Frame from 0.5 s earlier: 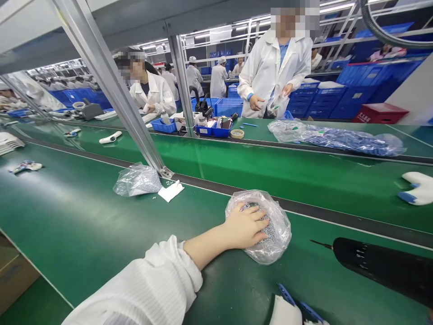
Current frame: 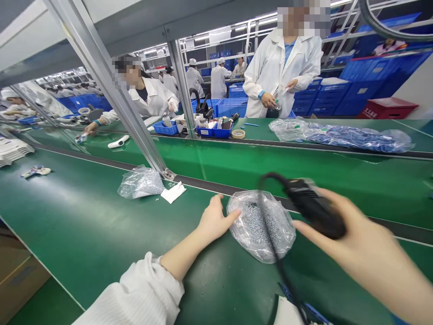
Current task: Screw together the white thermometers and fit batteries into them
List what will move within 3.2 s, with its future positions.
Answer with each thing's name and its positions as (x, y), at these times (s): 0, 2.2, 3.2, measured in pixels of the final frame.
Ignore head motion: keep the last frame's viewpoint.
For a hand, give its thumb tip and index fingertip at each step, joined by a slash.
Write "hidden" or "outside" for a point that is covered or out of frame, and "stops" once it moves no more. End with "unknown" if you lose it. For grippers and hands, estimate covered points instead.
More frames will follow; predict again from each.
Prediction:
clear plastic bag of small screws: (261, 227) (267, 221) (265, 217)
black electric screwdriver: (315, 209) (307, 224) (315, 239)
left hand: (241, 212)/(231, 203) (275, 237)/(266, 198) (256, 232)/(251, 193)
right hand: (299, 221)/(313, 196) (292, 209)/(287, 202) (293, 217)/(288, 210)

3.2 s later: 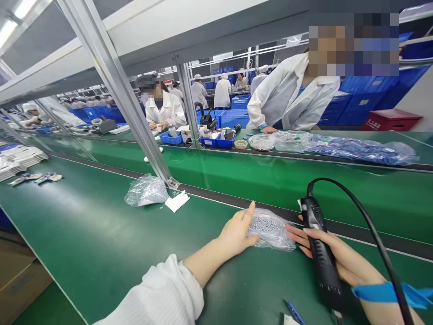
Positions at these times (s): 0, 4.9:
clear plastic bag of small screws: (269, 229) (250, 235)
black electric screwdriver: (322, 255) outside
white thermometer with blue trim: (292, 317) outside
left hand: (260, 244)/(255, 203) outside
right hand: (298, 230)/(293, 222) outside/(354, 273)

